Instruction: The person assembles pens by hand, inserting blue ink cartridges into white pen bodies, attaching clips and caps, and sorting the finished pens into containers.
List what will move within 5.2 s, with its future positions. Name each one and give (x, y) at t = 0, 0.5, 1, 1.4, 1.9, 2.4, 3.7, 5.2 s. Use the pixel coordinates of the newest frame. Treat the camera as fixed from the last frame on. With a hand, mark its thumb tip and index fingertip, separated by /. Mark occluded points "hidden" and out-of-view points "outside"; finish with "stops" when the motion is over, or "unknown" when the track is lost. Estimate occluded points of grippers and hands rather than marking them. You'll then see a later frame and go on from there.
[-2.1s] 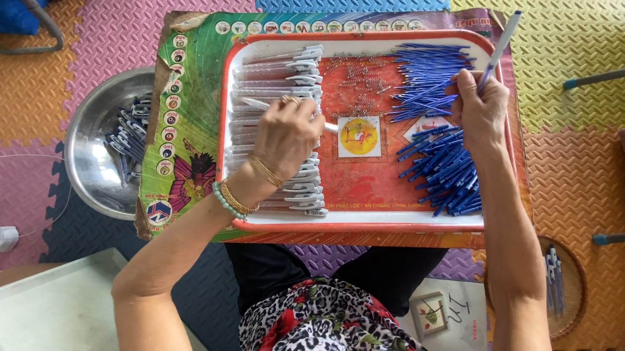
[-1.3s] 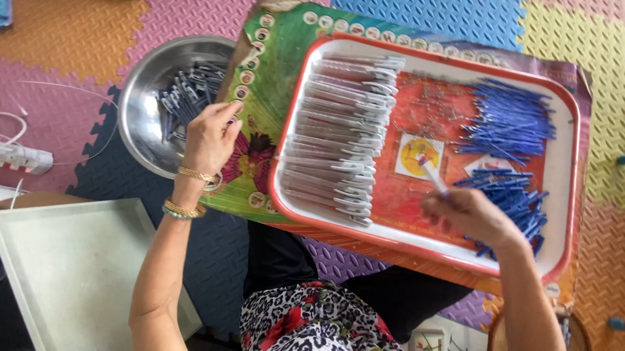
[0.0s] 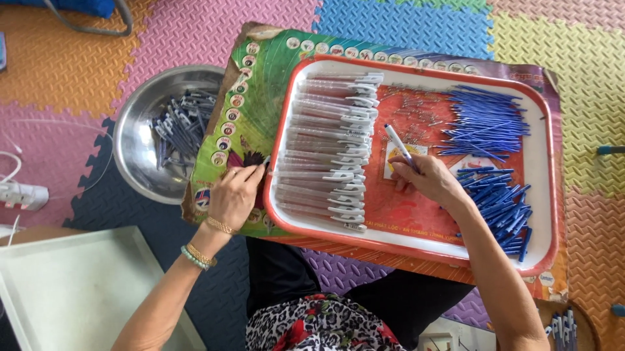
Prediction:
white and blue click pen: (403, 151) (448, 171) (423, 193) (423, 192) (394, 246) (423, 128) (505, 123) hidden
clear pen with white clip: (250, 175) (298, 186) (346, 195) (347, 196) (350, 198) (361, 223) (352, 131) hidden
blue pen plunger: hidden (300, 140) (356, 152) (357, 154) (363, 152) (394, 178) hidden hidden
left hand: (253, 181)/(265, 168) (300, 193)/(301, 157) (348, 200)/(354, 176) (352, 202)/(356, 177) (360, 200)/(361, 179) (367, 229)/(382, 190) (366, 137)/(373, 139) (264, 178)/(242, 141)
right hand: (395, 165)/(390, 167) (439, 168)/(402, 182) (369, 188)/(376, 182) (367, 187)/(375, 184) (357, 203)/(361, 206) (406, 157)/(397, 172) (481, 132)/(475, 135) outside

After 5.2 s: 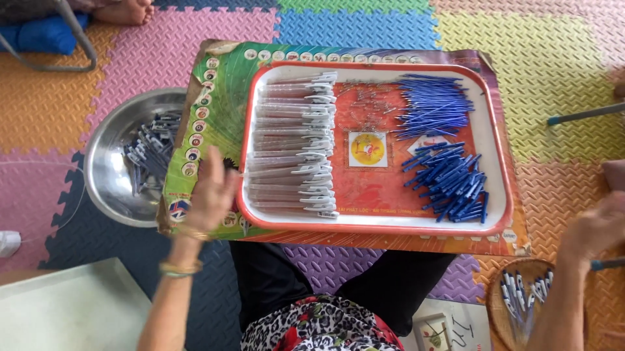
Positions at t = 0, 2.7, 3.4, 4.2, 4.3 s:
bunch of assembled pens: (525, 300) (523, 304) outside (203, 165) (206, 164)
right hand: (609, 193)/(612, 181) (515, 318)/(535, 307) outside (181, 169)/(206, 158) (187, 161)/(216, 147)

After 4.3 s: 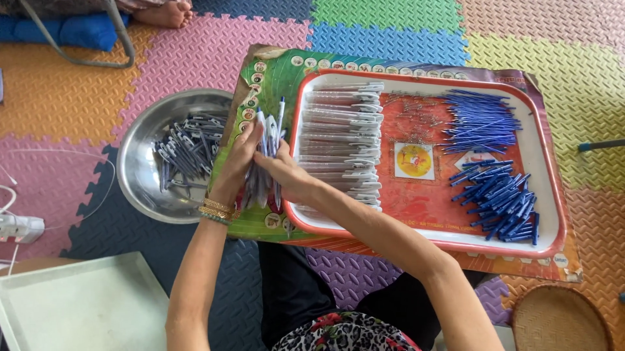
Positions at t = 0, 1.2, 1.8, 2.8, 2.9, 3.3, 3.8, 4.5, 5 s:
white and blue click pen: hidden (443, 143) (449, 137) (434, 148) (432, 150) (354, 157) (378, 141) (388, 125) (442, 122)
clear pen with white clip: hidden hidden hidden (253, 117) (251, 115) (292, 127) (332, 139) (380, 120) (379, 143)
blue pen plunger: hidden hidden hidden (241, 85) (239, 84) hidden hidden hidden (378, 95)
left hand: (269, 122)/(264, 115) (269, 135)/(267, 126) (285, 139)/(272, 126) (248, 103)/(253, 101) (246, 103)/(251, 100) unknown
right hand: (250, 151)/(273, 140) (452, 112)/(450, 91) (454, 116)/(442, 109) (466, 115)/(430, 130) (463, 115)/(428, 130) (358, 141)/(347, 153) (377, 150)/(374, 118) (389, 137)/(399, 129) (439, 115)/(479, 71)

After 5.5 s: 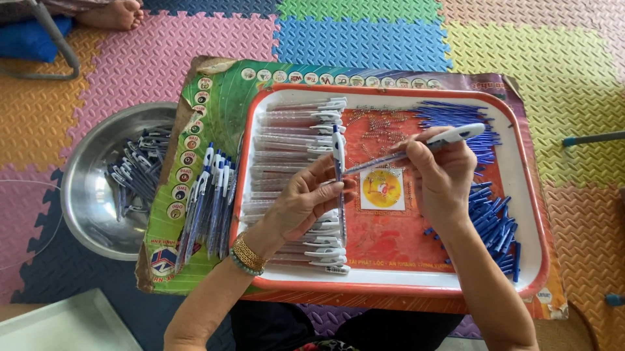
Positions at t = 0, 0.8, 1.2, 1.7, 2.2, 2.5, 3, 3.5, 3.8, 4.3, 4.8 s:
white and blue click pen: (415, 150) (423, 172) (419, 172) (430, 171) (422, 177) (422, 174) (381, 238) (417, 143) (446, 110) (529, 188) (432, 177)
clear pen with white clip: (340, 183) (339, 185) (339, 188) (341, 189) (339, 188) (339, 188) (338, 188) (342, 215) (340, 238) (338, 246) (334, 250)
blue pen plunger: (336, 129) (341, 135) (342, 138) (343, 138) (340, 137) (341, 137) (345, 138) (372, 168) (396, 159) (497, 222) hidden
thin blue ink cartridge: hidden hidden hidden hidden hidden hidden hidden hidden (377, 186) (387, 190) (388, 196)
left hand: (339, 184)/(343, 155) (341, 188)/(350, 164) (342, 191)/(349, 165) (343, 190)/(351, 166) (341, 191)/(347, 164) (342, 191)/(350, 166) (343, 190)/(347, 167) (349, 214)/(362, 187) (351, 242)/(373, 189) (348, 249)/(378, 198) (346, 252)/(376, 205)
right hand: (410, 145)/(419, 136) (364, 172)/(374, 166) (360, 173)/(370, 168) (372, 167)/(380, 166) (362, 172)/(374, 168) (362, 171)/(374, 168) (346, 191)/(349, 198) (373, 158)/(364, 159) (417, 129)/(402, 150) (495, 194)/(491, 203) (412, 190)/(396, 176)

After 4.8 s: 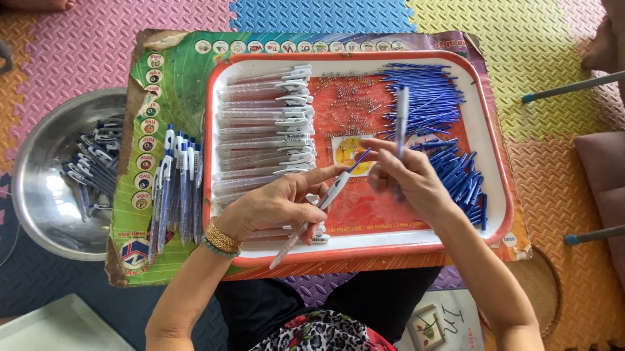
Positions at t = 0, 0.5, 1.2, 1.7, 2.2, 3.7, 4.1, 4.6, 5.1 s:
white and blue click pen: (400, 137) (456, 97) (466, 91) (450, 102) (425, 136) (387, 113) (414, 118) (405, 144) (408, 157)
clear pen with white clip: (311, 218) (307, 201) (336, 139) (308, 110) (247, 95) hidden hidden hidden hidden
clear pen with white clip: hidden hidden hidden hidden hidden (158, 184) (277, 163) (323, 158) (327, 165)
thin blue ink cartridge: (359, 160) (400, 124) (402, 115) hidden hidden hidden hidden hidden hidden
blue pen plunger with ink cartridge: hidden hidden hidden hidden hidden (167, 154) (278, 102) (327, 111) (329, 116)
left hand: (322, 219)/(348, 170) (322, 197)/(338, 164) (357, 147)/(352, 144) (332, 115)/(330, 93) (270, 98)/(280, 82) (161, 186)/(154, 176) (284, 167)/(278, 128) (330, 165)/(332, 135) (341, 172)/(337, 144)
right hand: (382, 151)/(366, 140) (437, 98)/(427, 104) (443, 93)/(438, 98) (441, 111)/(449, 113) (422, 142)/(420, 129) (369, 129)/(360, 139) (390, 112)/(367, 136) (340, 146)/(350, 138) (338, 155)/(349, 154)

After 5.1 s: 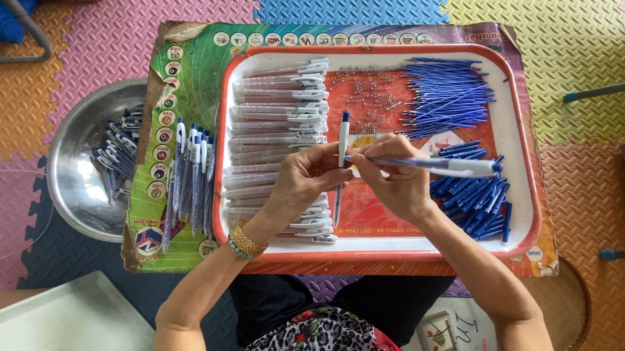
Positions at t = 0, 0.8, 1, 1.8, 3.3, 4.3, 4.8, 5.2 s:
white and blue click pen: (428, 164) (408, 100) (495, 77) (417, 124) (491, 107) (507, 118) stops
clear pen with white clip: (341, 168) (355, 209) (351, 224) (344, 157) (313, 88) hidden hidden hidden
clear pen with white clip: hidden hidden hidden hidden hidden hidden (175, 186) (183, 165)
blue pen plunger with ink cartridge: (346, 116) (384, 153) (439, 114) hidden hidden hidden hidden hidden
left hand: (355, 176)/(352, 146) (366, 211)/(377, 161) (362, 225)/(378, 166) (362, 150)/(367, 151) (353, 102)/(347, 99) (225, 84)/(231, 58) (171, 163)/(168, 168) (179, 186)/(174, 153)
right hand: (352, 157)/(364, 157) (396, 127)/(387, 136) (463, 95)/(458, 99) (389, 130)/(364, 136) (483, 116)/(477, 113) (501, 120)/(502, 114) (504, 120)/(499, 111) (500, 119)/(499, 121)

